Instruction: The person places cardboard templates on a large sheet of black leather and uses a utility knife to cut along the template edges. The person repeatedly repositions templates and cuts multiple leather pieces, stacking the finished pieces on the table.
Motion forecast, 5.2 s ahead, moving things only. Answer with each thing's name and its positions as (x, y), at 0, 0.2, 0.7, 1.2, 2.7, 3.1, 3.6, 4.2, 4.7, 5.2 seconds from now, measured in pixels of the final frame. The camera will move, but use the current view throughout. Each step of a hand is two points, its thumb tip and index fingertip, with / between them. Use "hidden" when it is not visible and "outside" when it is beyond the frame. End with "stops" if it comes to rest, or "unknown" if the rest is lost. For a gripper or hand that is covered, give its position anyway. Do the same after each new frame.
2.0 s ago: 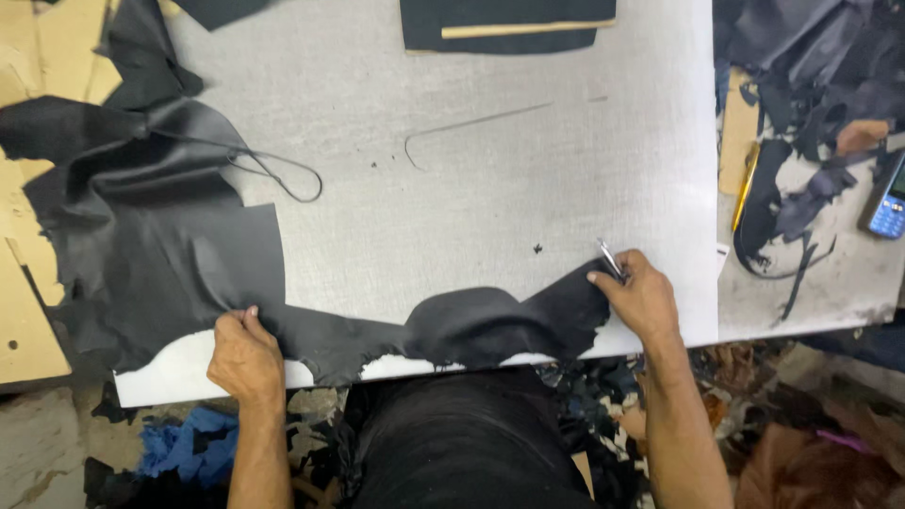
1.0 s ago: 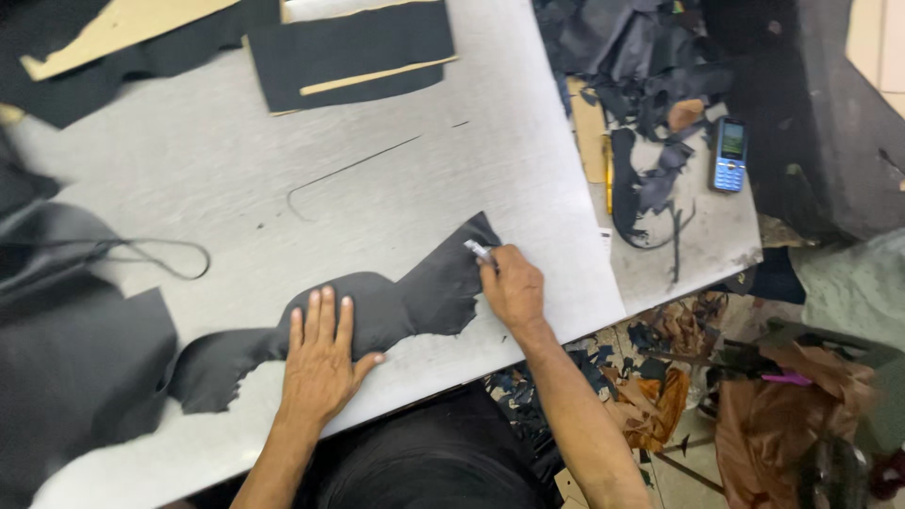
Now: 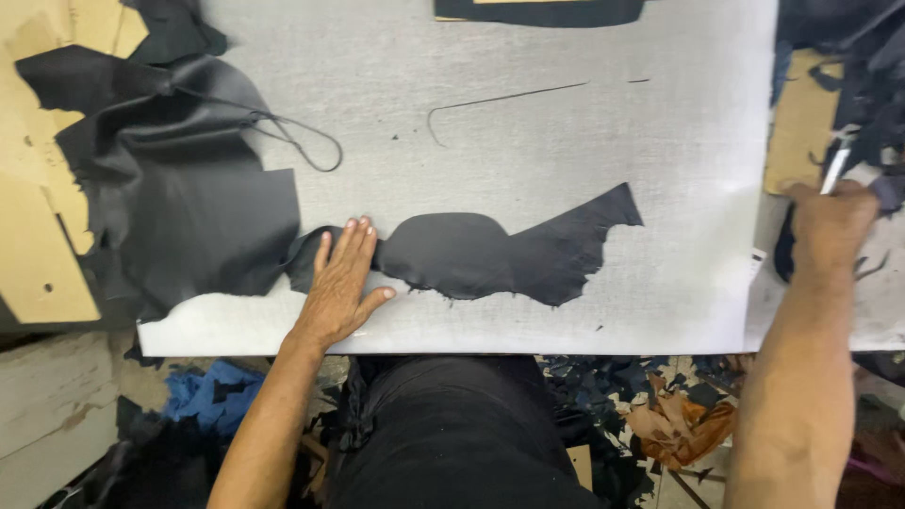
silver utility knife: (836, 167) (762, 194) (569, 266) (454, 237) (549, 340) (544, 403) (442, 281) (493, 308) (445, 273) (583, 299)
small rounded cardboard template: (802, 124) (832, 188) (467, 258) (470, 259) (487, 252) (484, 253) (499, 267) stops
angular black leather offcut: hidden hidden hidden hidden (598, 242) (517, 493) hidden hidden hidden hidden
left hand: (401, 292)/(373, 227) (381, 279)/(375, 228) (463, 339)/(465, 269) (471, 346)/(468, 275) (523, 281)/(551, 248) (512, 273)/(525, 265) (483, 255)/(501, 256) (468, 257)/(503, 261) (467, 256)/(496, 252) (462, 255)/(498, 255)
right hand: (787, 182)/(804, 189) (863, 238)/(857, 237) (539, 268)/(567, 257) (471, 264)/(457, 230) (548, 358)/(558, 326) (566, 429)/(561, 402) (430, 277)/(436, 262) (510, 335)/(498, 309) (471, 297)/(448, 271) (629, 325)/(602, 299)

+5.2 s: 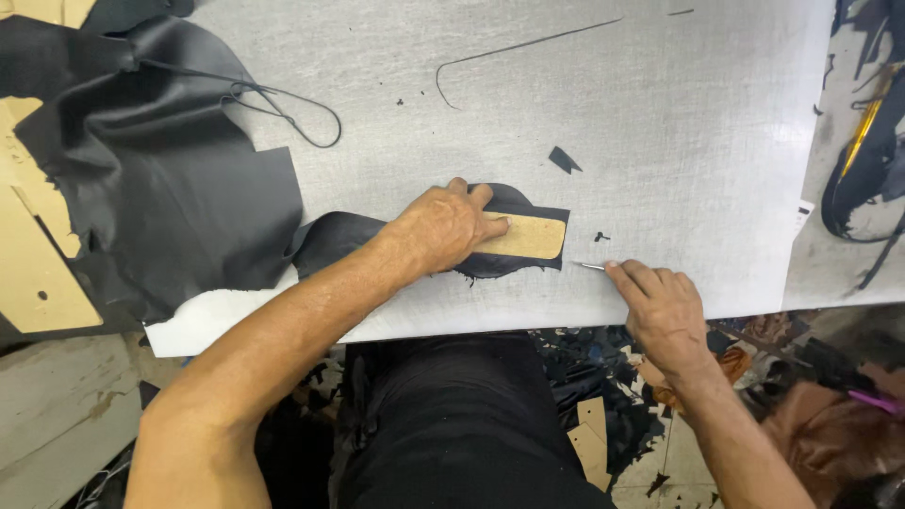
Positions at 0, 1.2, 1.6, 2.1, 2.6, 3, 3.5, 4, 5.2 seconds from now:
large black leather sheet: (170, 191) (170, 191) (170, 191) (170, 191) (170, 191) (168, 154) (163, 175) (231, 196) (234, 205)
silver utility knife: (594, 266) outside outside stops
small rounded cardboard template: (502, 235) (347, 77) (347, 77) (347, 77) (347, 77) (347, 77) (347, 77) (347, 77) (340, 93)
ragged black leather offcut strip: hidden (546, 247) (546, 247) (425, 257) (635, 296) hidden hidden hidden hidden
left hand: (461, 233)/(500, 229) outside (547, 181)/(550, 170) (176, 256)/(165, 238) (261, 243)/(231, 198) (249, 224)/(219, 175) (254, 227)/(207, 174) (399, 270)/(373, 217) (327, 164)/(292, 129)
right hand: (646, 292)/(616, 267) outside (732, 61)/(758, 30) (427, 247)/(452, 224) (611, 304)/(638, 307) (408, 237)/(431, 240) (431, 237)/(448, 235) (537, 194)/(563, 175) (576, 180)/(578, 180)

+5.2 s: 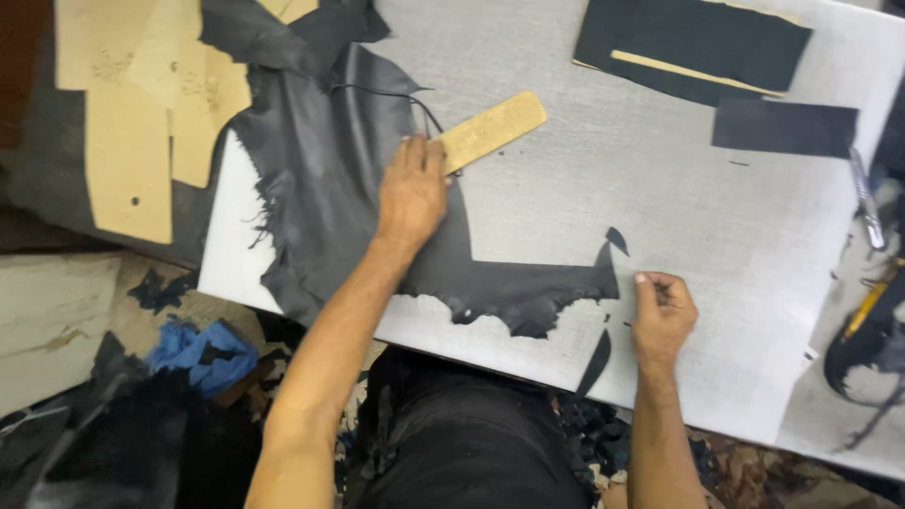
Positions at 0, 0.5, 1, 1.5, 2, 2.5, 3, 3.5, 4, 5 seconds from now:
silver utility knife: (867, 201) (867, 201) (875, 167) (535, 246) (490, 247) (583, 270) (582, 316) (453, 279) (478, 304) (573, 263)
small rounded cardboard template: (488, 133) (549, 236) (511, 266) (509, 264) (498, 267) (512, 274) (513, 273) (531, 271) (534, 269) (520, 130)
left hand: (455, 180)/(444, 143) (493, 261)/(500, 222) (521, 342)/(510, 279) (527, 344)/(512, 278) (532, 348)/(514, 281) (540, 321)/(562, 271) (524, 304)/(558, 270) (524, 259)/(543, 265) (512, 269)/(547, 263) (497, 185)/(527, 158)
right hand: (640, 275)/(640, 275) (736, 291)/(740, 283) (875, 202)/(880, 187) (574, 265)/(550, 245) (534, 273)/(510, 244) (584, 315)/(589, 286) (584, 353)/(593, 325) (455, 302)/(461, 273) (501, 340)/(488, 310) (568, 276)/(587, 257)

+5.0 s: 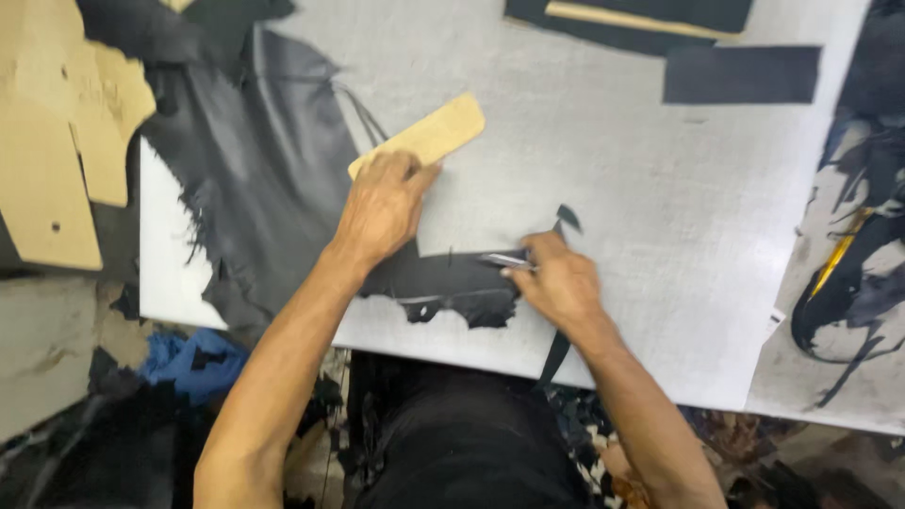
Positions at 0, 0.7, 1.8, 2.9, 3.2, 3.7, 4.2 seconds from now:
large black leather sheet: (269, 184) (269, 184) (305, 224) (196, 270) (200, 274) (200, 283) (270, 301)
silver utility knife: (509, 262) (841, 68) hidden (892, 35) stops
narrow black leather rectangle: (460, 276) (764, 67) hidden outside stops
leather scrap with long thin strand: (362, 116) (362, 116) (362, 116) (600, 181) (527, 233) outside outside
left hand: (412, 201)/(434, 167) (561, 113)/(557, 62) (290, 320)/(277, 323) (137, 309)/(118, 298) (145, 287)/(122, 270) (149, 313)/(139, 310) (200, 250)/(183, 241)
right hand: (512, 271)/(528, 246) (805, 104)/(867, 67) (487, 365)/(493, 356) (560, 178)/(563, 168) (490, 229)/(499, 229) (200, 232)/(166, 150) (537, 308)/(512, 296)

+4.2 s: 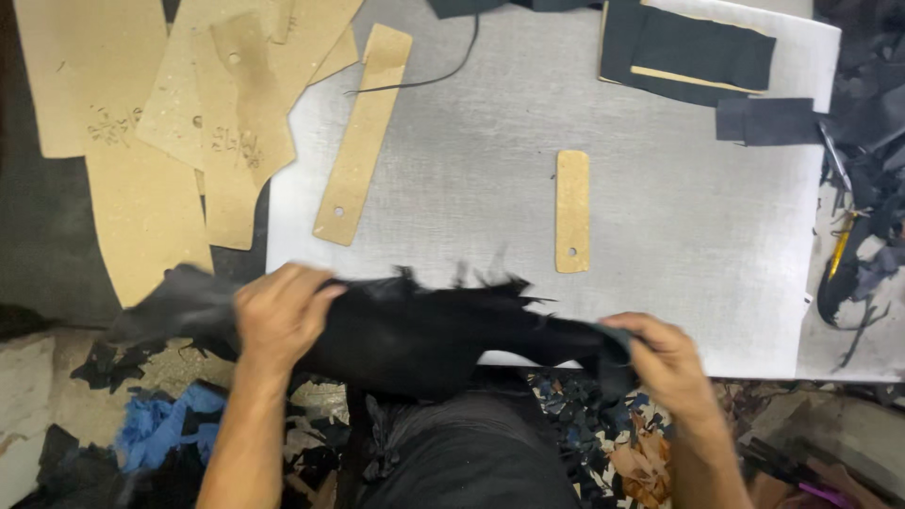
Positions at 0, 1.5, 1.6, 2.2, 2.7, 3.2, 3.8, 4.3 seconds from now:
large black leather sheet: (410, 332) (564, 236) (555, 233) (548, 237) (585, 232) stops
wide curved cardboard template: hidden hidden hidden hidden hidden hidden (587, 62) (356, 197)
left hand: (340, 288)/(324, 280) (391, 190)/(361, 191) (390, 179)/(371, 189) (386, 171)/(368, 178) (575, 269)/(549, 213) (583, 88)/(561, 53) (509, 17)/(498, 26) (324, 109)/(271, 93)
right hand: (617, 336)/(596, 327) (704, 259)/(730, 255) (700, 253)/(721, 256) (694, 258)/(707, 267) (733, 187)/(747, 172) (691, 134)/(714, 104) (679, 136)/(712, 108) (674, 260)/(677, 254)

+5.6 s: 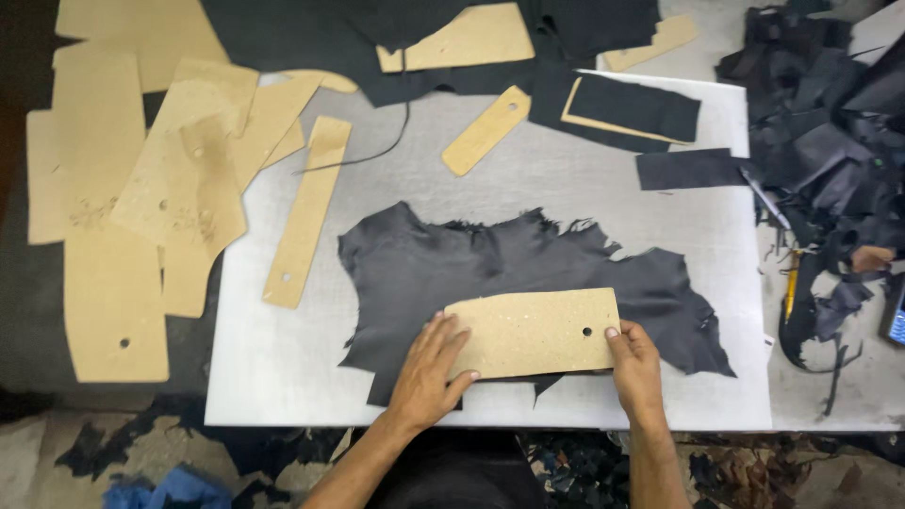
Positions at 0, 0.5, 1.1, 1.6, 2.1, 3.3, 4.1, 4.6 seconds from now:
wide curved cardboard template: (532, 332) (676, 177) (675, 189) stops
tapered cardboard template: (464, 40) (464, 40) (467, 39) (506, 122) (631, 399) (444, 345) (455, 343) (467, 344)
left hand: (479, 378)/(467, 329) (481, 296)/(464, 267) (441, 68)/(439, 46) (450, 168)/(460, 170) (287, 374)/(293, 356) (363, 380)/(365, 359) (366, 378)/(367, 356) (375, 379)/(375, 357)
right hand: (614, 329)/(608, 324) (745, 221)/(770, 207) (603, 232)/(625, 208) (602, 245)/(615, 222) (708, 454)/(696, 438) (529, 390)/(529, 376) (530, 390)/(529, 376) (538, 383)/(537, 373)

